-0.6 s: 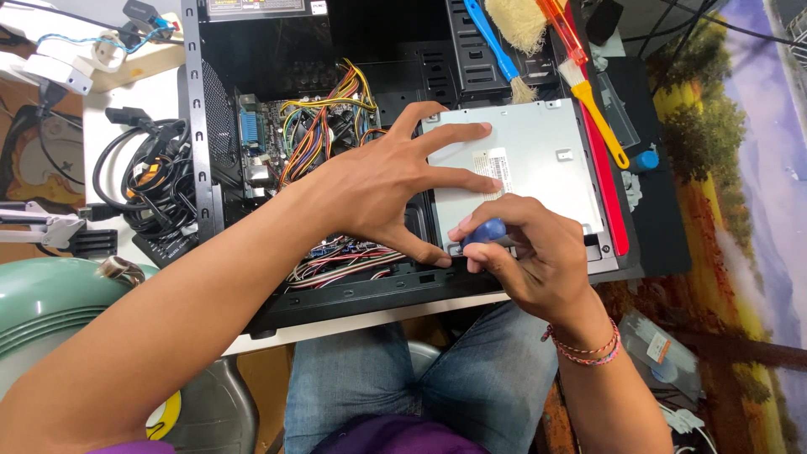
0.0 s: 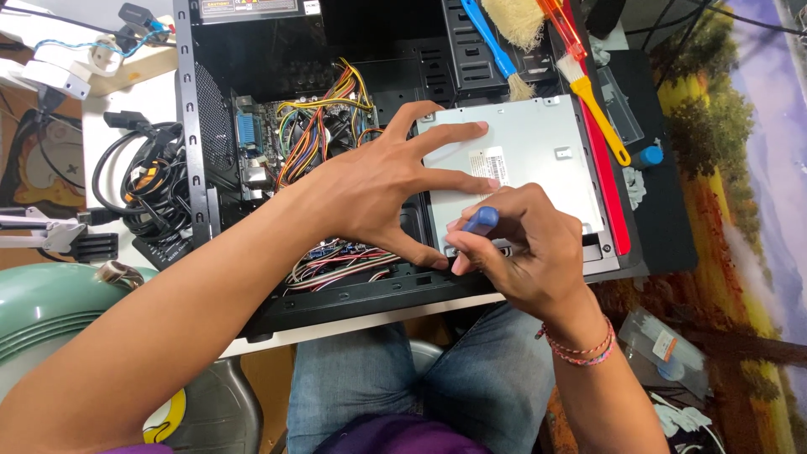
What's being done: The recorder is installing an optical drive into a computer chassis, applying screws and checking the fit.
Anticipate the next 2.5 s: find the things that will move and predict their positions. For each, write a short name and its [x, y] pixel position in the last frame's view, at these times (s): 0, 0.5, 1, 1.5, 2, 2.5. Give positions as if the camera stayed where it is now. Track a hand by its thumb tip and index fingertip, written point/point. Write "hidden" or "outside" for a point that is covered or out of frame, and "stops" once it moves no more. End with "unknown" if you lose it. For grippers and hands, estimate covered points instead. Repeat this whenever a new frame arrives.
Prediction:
blue-handled screwdriver: [477, 227] [473, 223] [481, 227] [473, 228] [490, 233] [489, 239]
right hand: [458, 229]/[483, 216] [461, 234]/[479, 217] [454, 242]/[471, 209] [471, 238]/[464, 197] [469, 240]/[495, 211] [470, 247]/[471, 220]

